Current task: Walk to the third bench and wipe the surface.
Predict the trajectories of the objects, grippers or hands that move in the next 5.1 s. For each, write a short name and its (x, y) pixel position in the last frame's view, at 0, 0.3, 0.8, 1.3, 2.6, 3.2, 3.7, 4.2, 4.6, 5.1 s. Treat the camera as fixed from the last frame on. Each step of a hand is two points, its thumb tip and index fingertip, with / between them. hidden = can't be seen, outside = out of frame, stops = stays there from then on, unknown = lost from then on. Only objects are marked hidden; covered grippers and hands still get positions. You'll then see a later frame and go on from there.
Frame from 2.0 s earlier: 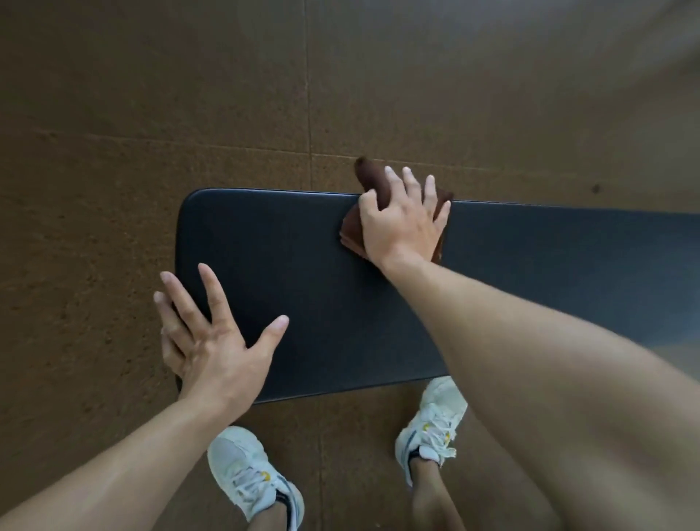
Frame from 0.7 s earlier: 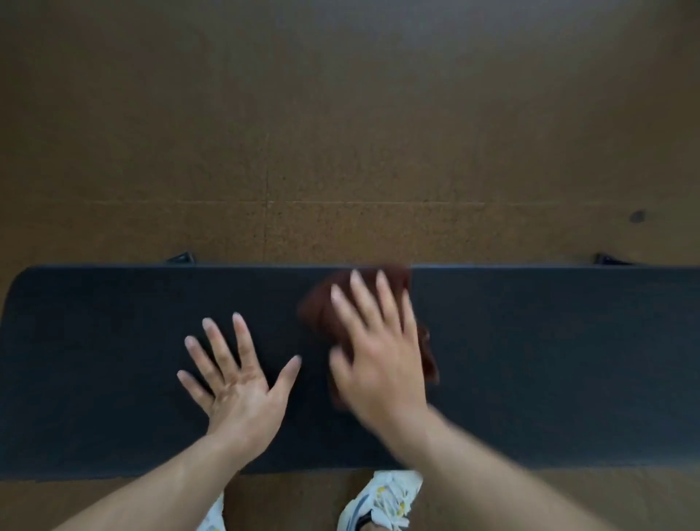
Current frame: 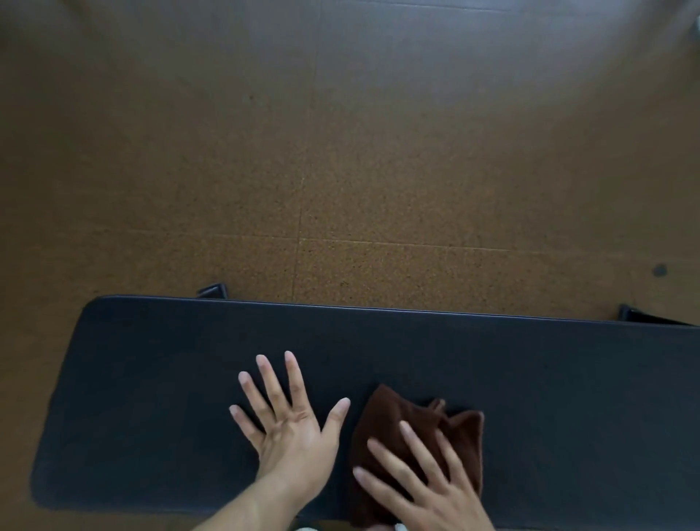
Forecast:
brown towel: (416, 449) (442, 323) (441, 346) (470, 398) outside (617, 345) (671, 452) (595, 356) outside outside
right hand: (382, 516)/(361, 458) (380, 326)/(396, 288) (404, 389)/(401, 341) (467, 455)/(445, 411) outside (617, 359)/(624, 314) (698, 519)/(670, 451) (626, 417)/(610, 363) outside outside

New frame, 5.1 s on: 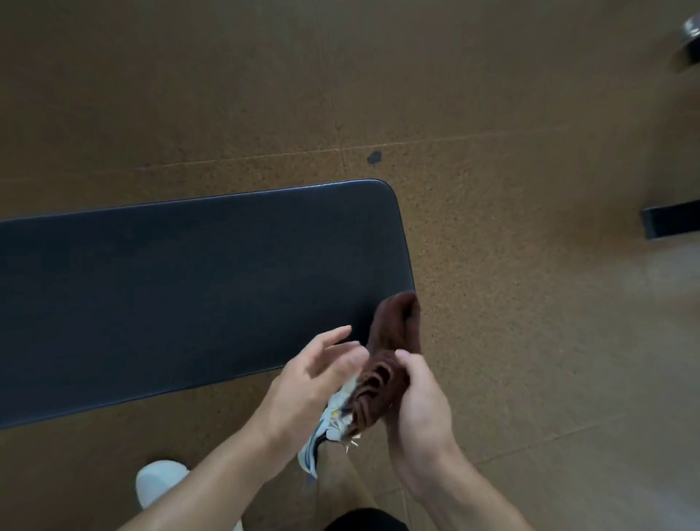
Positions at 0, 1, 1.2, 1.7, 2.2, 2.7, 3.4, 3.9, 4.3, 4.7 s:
brown towel: (385, 361) (390, 277) (386, 279) (377, 271) (241, 285) (364, 259) (66, 307) (185, 260) (365, 246) (324, 267)
left hand: (369, 353)/(357, 326) (376, 185)/(367, 145) (415, 240)/(431, 216) (414, 226)/(416, 208) (231, 262)/(216, 215) (391, 201)/(393, 168) (29, 280)/(38, 234) (165, 227)/(144, 180) (374, 208)/(376, 167) (325, 261)/(343, 223)
right hand: (391, 353)/(371, 338) (417, 350)/(436, 316) (395, 317)/(423, 286) (379, 292)/(407, 261) (255, 317)/(256, 275) (377, 276)/(402, 248) (40, 360)/(60, 303) (197, 281)/(200, 240) (370, 269)/(390, 238) (300, 323)/(326, 290)

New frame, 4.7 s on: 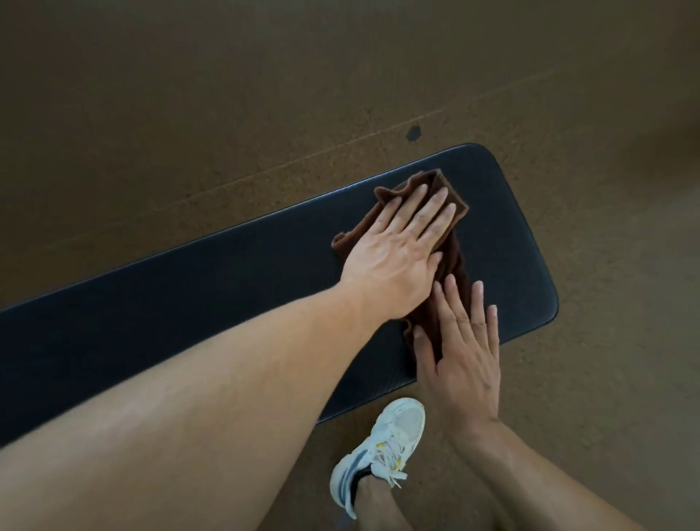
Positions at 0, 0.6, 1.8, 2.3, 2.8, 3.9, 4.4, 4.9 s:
brown towel: (432, 257) (28, 442) (414, 261) (269, 263) outside (73, 433) outside outside
left hand: (438, 249)/(447, 201) outside (412, 247)/(405, 189) (239, 241)/(243, 204) outside (30, 431)/(13, 364) outside outside
right hand: (423, 326)/(442, 283) (14, 517)/(16, 457) (410, 320)/(420, 277) (256, 298)/(258, 254) outside (67, 489)/(94, 423) outside outside

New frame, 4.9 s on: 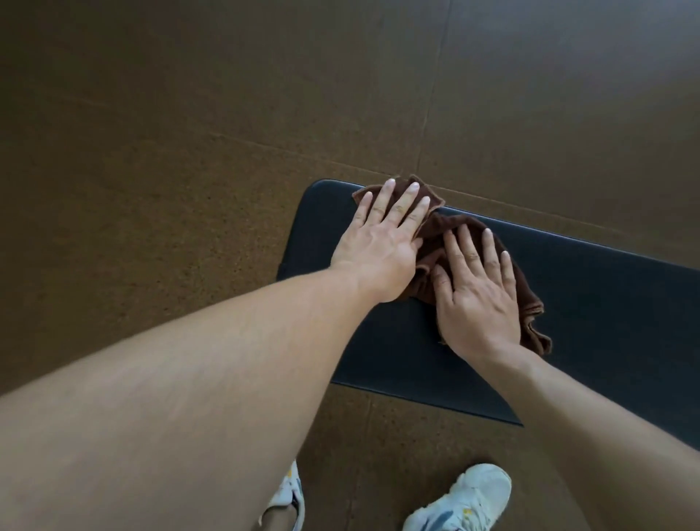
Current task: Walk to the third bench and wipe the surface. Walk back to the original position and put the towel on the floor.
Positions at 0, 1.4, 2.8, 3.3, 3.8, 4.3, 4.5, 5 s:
brown towel: (443, 252) (383, 241) (331, 359) outside hidden hidden hidden hidden
left hand: (419, 231)/(423, 190) (357, 222)/(348, 173) (275, 352)/(253, 311) outside unknown
right hand: (440, 265)/(450, 227) (394, 249)/(388, 209) (309, 357)/(293, 318) outside unknown

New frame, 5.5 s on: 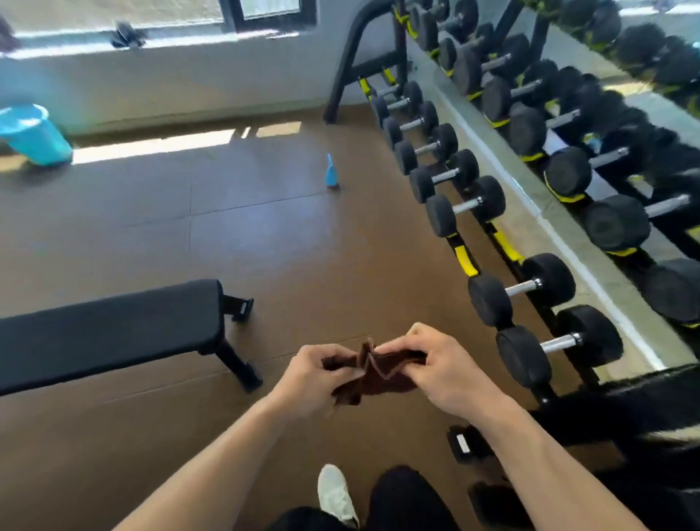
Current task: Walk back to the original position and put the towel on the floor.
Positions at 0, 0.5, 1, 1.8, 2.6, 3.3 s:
brown towel: (377, 372) (324, 197) (316, 115) (307, 51) (304, 49) (331, 141)
left hand: (362, 368)/(366, 368) (324, 176)/(321, 182) (308, 115)/(303, 101) (304, 43)/(302, 43) (299, 67)/(299, 58) (319, 136)/(315, 137)
right hand: (402, 364)/(375, 357) (333, 192)/(323, 195) (302, 97)/(311, 97) (308, 59)/(300, 59) (304, 33)/(301, 32) (349, 142)/(351, 143)

